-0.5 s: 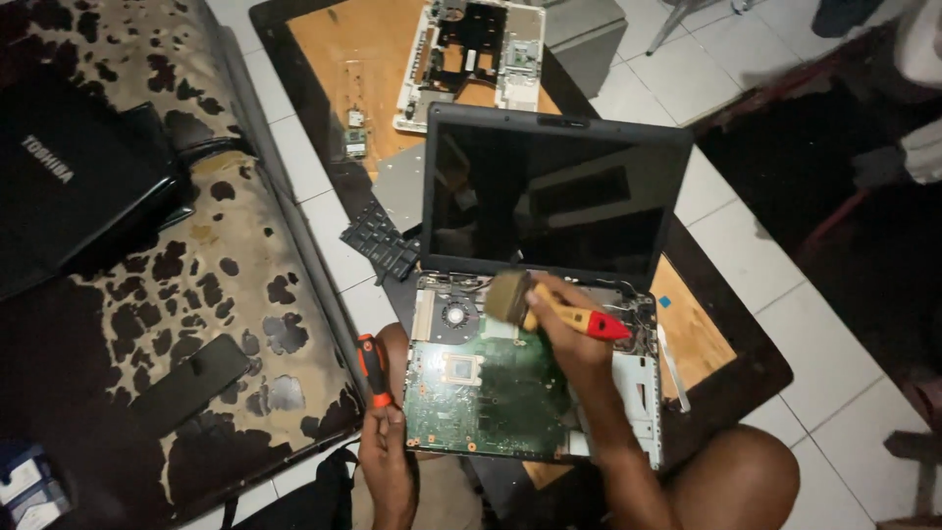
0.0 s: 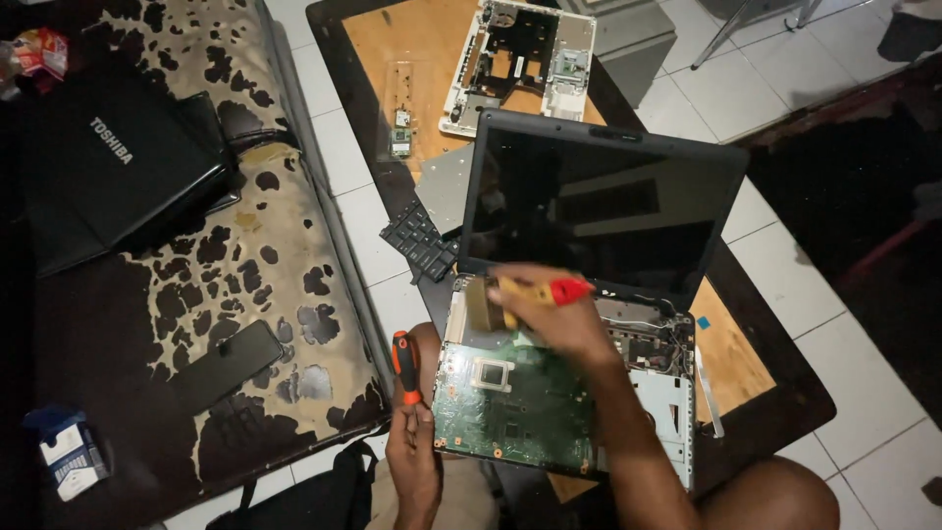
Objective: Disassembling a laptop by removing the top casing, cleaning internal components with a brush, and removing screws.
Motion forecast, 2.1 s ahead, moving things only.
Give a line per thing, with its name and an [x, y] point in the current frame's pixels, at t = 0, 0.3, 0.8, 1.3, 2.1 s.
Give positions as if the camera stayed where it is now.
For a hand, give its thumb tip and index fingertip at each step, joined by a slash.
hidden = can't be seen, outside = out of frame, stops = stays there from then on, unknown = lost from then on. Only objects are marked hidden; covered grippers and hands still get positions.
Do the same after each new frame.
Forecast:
paintbrush with yellow and red handle: [527, 296] [490, 267] [701, 150] [773, 265] [742, 353]
right hand: [497, 299]/[495, 279] [475, 271]/[464, 264] [664, 141]/[679, 112] [721, 260]/[759, 241] [737, 342]/[754, 342]

